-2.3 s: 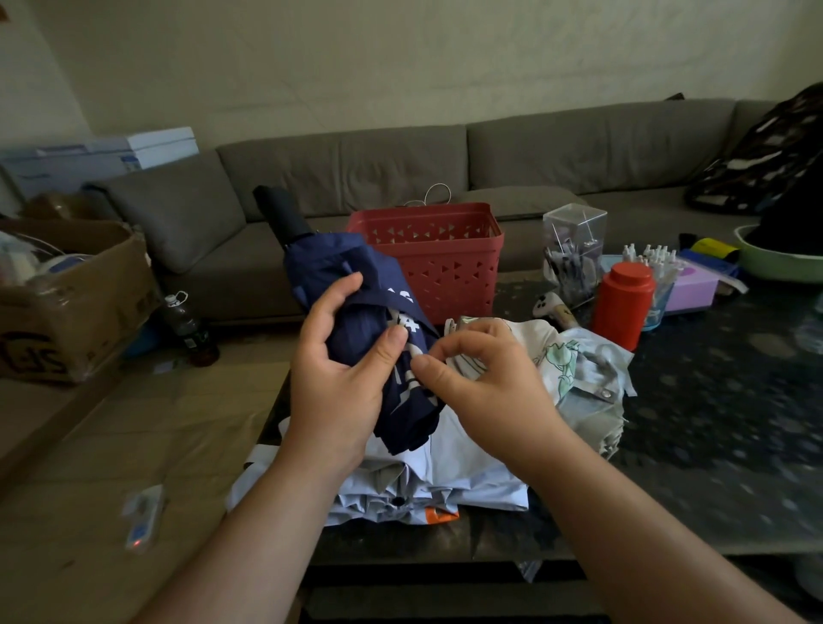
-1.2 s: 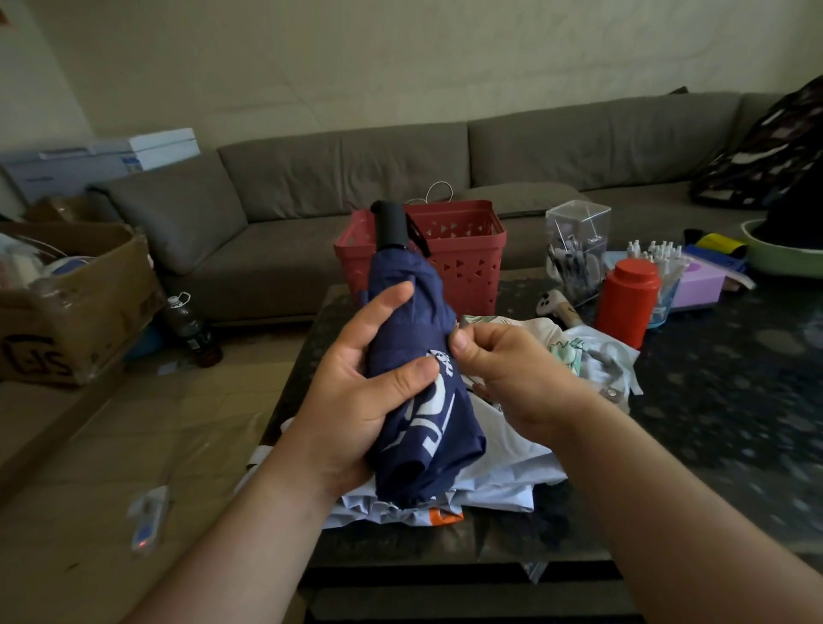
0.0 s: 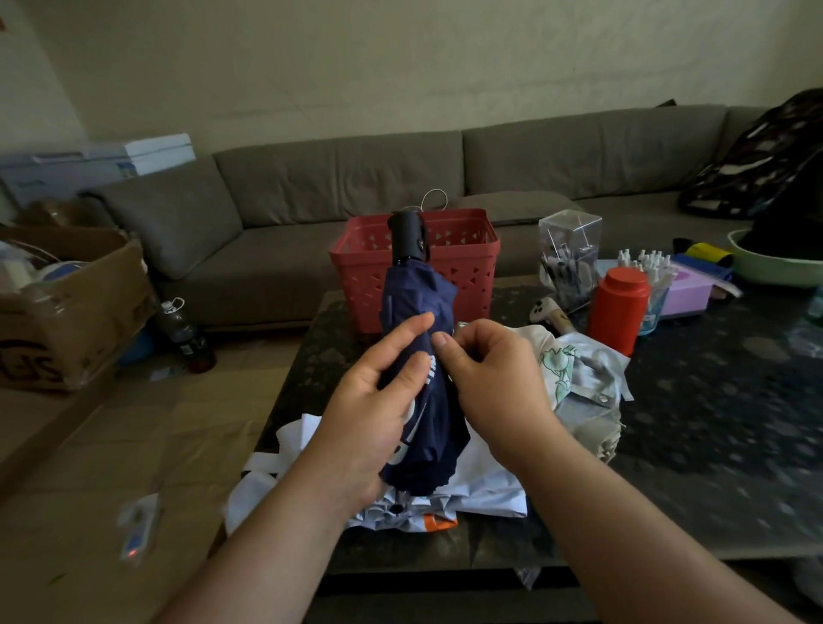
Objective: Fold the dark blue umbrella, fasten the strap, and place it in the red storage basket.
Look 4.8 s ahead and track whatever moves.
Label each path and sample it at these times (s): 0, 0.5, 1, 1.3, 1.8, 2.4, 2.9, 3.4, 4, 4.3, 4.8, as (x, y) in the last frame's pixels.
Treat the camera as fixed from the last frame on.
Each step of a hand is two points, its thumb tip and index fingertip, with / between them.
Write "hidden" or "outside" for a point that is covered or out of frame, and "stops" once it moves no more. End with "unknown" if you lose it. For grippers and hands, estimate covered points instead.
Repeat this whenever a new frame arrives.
dark blue folding umbrella: (422, 350) (419, 370) (361, 355) (337, 349) (342, 347) (365, 333) (396, 345) (408, 356) (414, 363) (416, 367) (426, 371)
left hand: (428, 358)/(439, 318) (438, 366)/(441, 318) (384, 339)/(380, 305) (360, 328)/(346, 293) (354, 326)/(340, 295) (392, 347)/(388, 301) (415, 359)/(412, 305) (423, 371)/(422, 311) (433, 385)/(431, 324) (436, 393)/(443, 338) (444, 401)/(456, 375)
right hand: (435, 335)/(450, 362) (438, 325)/(459, 346) (441, 344)/(463, 327) (391, 422)/(394, 390) (412, 397)/(414, 402) (398, 359)/(415, 375) (423, 357)/(433, 383) (438, 353)/(457, 367) (472, 306)/(469, 304) (461, 330)/(469, 335) (480, 311)/(485, 323)

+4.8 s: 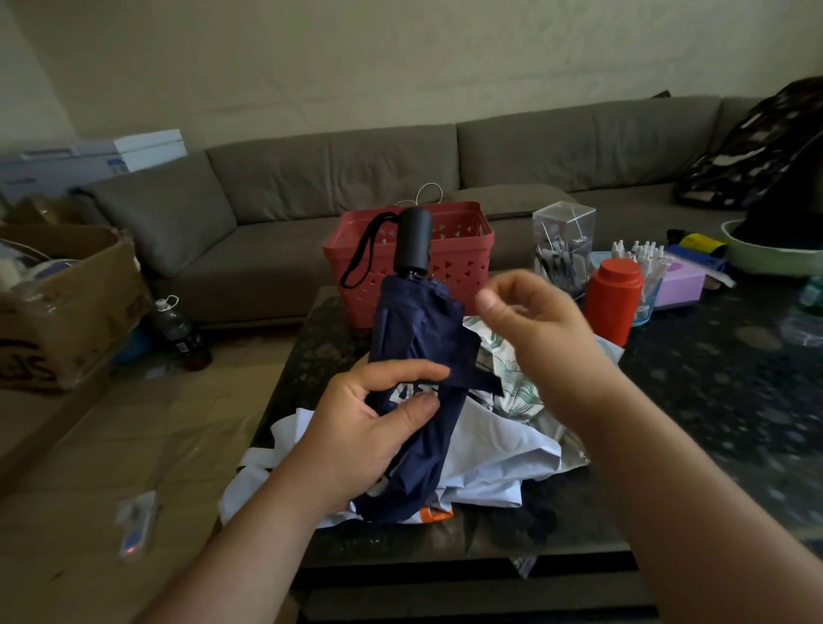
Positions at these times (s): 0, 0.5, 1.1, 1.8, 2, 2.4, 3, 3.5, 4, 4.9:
dark blue folding umbrella: (418, 363) (431, 368) (419, 368) (378, 356) (376, 347) (408, 361) (424, 357) (399, 357) (413, 373) (358, 338)
left hand: (437, 393)/(447, 366) (446, 410)/(466, 385) (435, 401)/(455, 367) (396, 373)/(386, 304) (393, 367)/(378, 295) (438, 366)/(396, 277) (443, 388)/(425, 295) (403, 362)/(421, 320) (408, 360)/(419, 314) (384, 332)/(365, 279)
right hand: (472, 302)/(477, 314) (447, 313)/(456, 328) (435, 324)/(456, 311) (452, 326)/(455, 352) (457, 329)/(469, 357) (402, 344)/(406, 350) (445, 338)/(450, 354) (445, 344)/(442, 357) (432, 310)/(434, 334) (435, 387)/(422, 372)

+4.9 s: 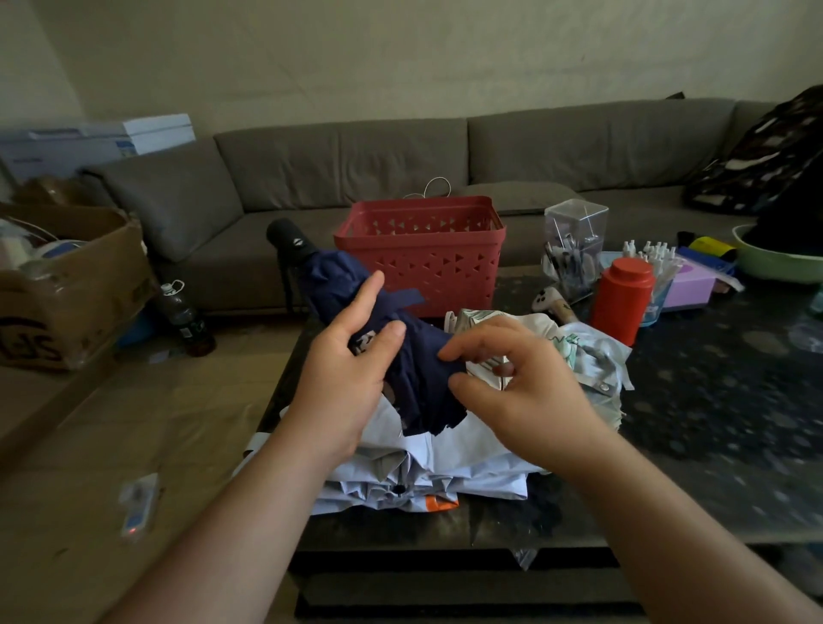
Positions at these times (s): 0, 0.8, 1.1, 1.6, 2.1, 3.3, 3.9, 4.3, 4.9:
dark blue folding umbrella: (375, 324) (372, 327) (382, 335) (368, 330) (355, 316) (349, 293) (344, 292) (348, 291) (363, 294)
left hand: (401, 320)/(384, 266) (392, 317)/(386, 271) (398, 325)/(399, 283) (381, 313)/(370, 270) (371, 304)/(350, 263) (389, 297)/(367, 247) (388, 300)/(362, 248) (391, 300)/(368, 248) (408, 310)/(388, 254)
right hand: (451, 376)/(440, 361) (433, 386)/(431, 386) (437, 388)/(444, 406) (422, 400)/(424, 378) (432, 379)/(440, 393) (425, 375)/(436, 382) (409, 383)/(428, 371) (409, 384)/(437, 364) (456, 348)/(451, 368)

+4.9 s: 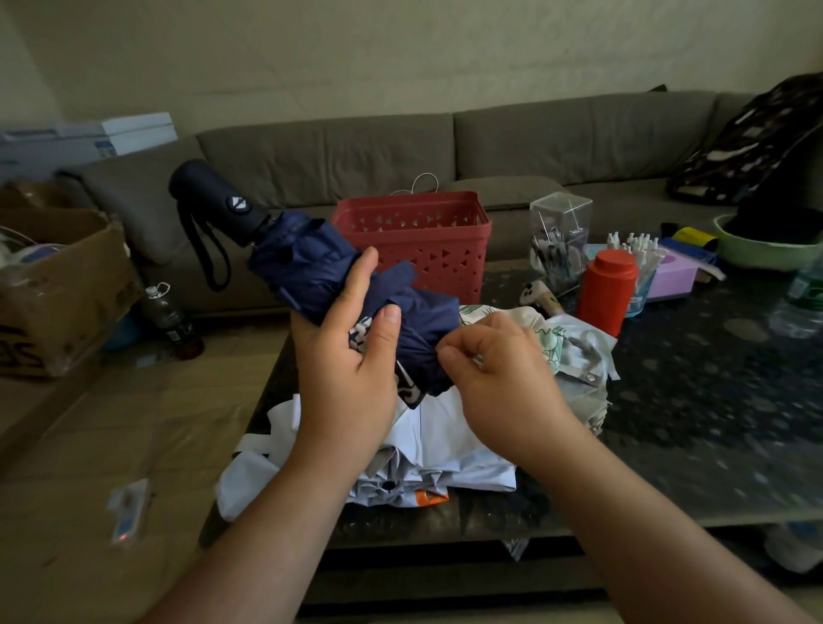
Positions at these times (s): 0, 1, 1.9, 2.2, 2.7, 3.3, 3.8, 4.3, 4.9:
dark blue folding umbrella: (345, 291) (356, 311) (379, 323) (377, 332) (383, 342) (399, 351) (398, 357) (398, 337) (429, 369)
left hand: (390, 306)/(368, 250) (377, 309)/(361, 257) (375, 325)/(384, 273) (374, 317)/(371, 268) (392, 340)/(396, 293) (421, 351)/(429, 310) (418, 365)/(416, 290) (412, 343)/(388, 265) (422, 328)/(424, 282)
right hand: (439, 343)/(434, 362) (458, 325)/(460, 359) (425, 323)/(443, 362) (423, 363)/(456, 379) (437, 329)/(445, 340) (419, 339)/(435, 366) (434, 324)/(437, 335) (453, 321)/(465, 343) (442, 325)/(442, 343)

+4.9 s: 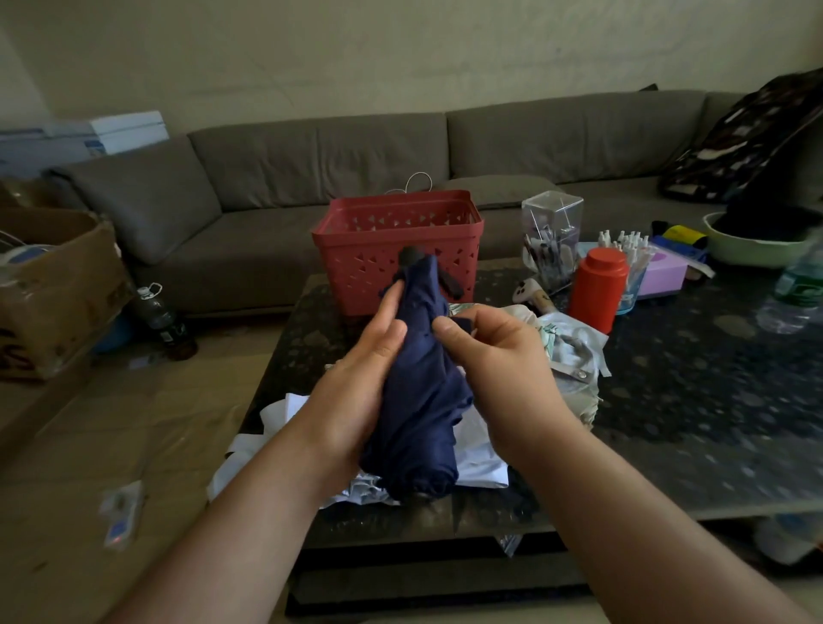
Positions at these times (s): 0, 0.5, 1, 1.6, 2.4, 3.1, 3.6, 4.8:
dark blue folding umbrella: (419, 367) (409, 365) (381, 358) (390, 339) (351, 330) (339, 325) (356, 317) (351, 329)
left hand: (412, 325)/(414, 280) (435, 385)/(450, 311) (418, 372)/(406, 299) (436, 366)/(401, 270) (342, 302)/(334, 252) (327, 297)/(300, 251) (369, 300)/(347, 248) (370, 322)/(325, 251)
right hand: (432, 323)/(433, 340) (420, 343)/(423, 356) (404, 352)/(406, 366) (424, 324)/(436, 339) (376, 400)/(390, 385) (404, 368)/(396, 365) (408, 372)/(422, 383) (405, 336)/(418, 362)

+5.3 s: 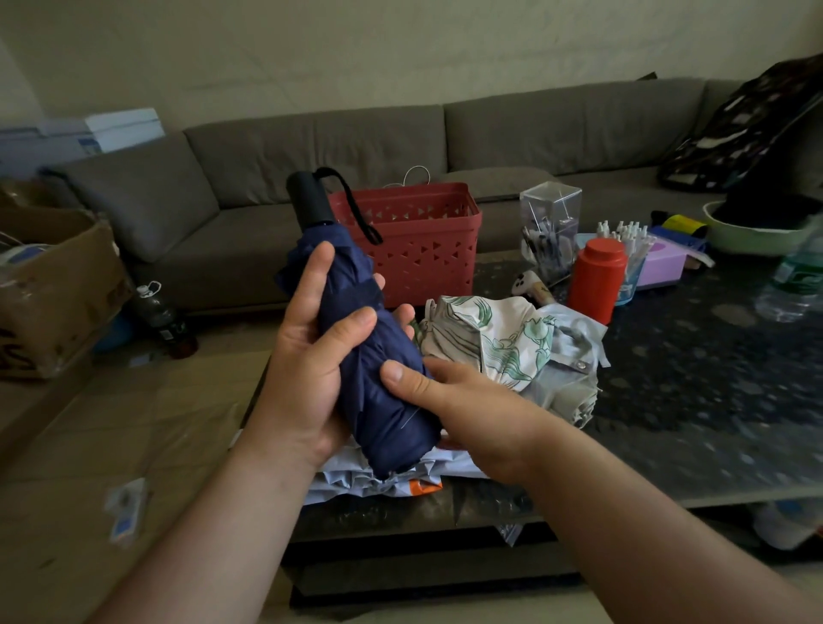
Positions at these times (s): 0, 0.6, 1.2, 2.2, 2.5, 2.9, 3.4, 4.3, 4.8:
dark blue folding umbrella: (361, 327) (357, 311) (367, 329) (429, 344) (438, 350) (450, 340) (458, 334) (484, 335) (510, 341)
left hand: (369, 319)/(333, 246) (371, 299)/(323, 233) (402, 331)/(343, 244) (431, 402)/(437, 309) (447, 410)/(466, 377) (420, 394)/(409, 334) (417, 389)/(412, 342) (454, 401)/(469, 353) (503, 408)/(479, 372)
right hand: (375, 376)/(374, 384) (371, 381)/(426, 396) (392, 376)/(402, 380) (406, 323)/(416, 344) (434, 325)/(433, 340) (479, 290)/(472, 320) (472, 291)/(463, 299) (493, 280)/(482, 291) (514, 270)/(498, 244)

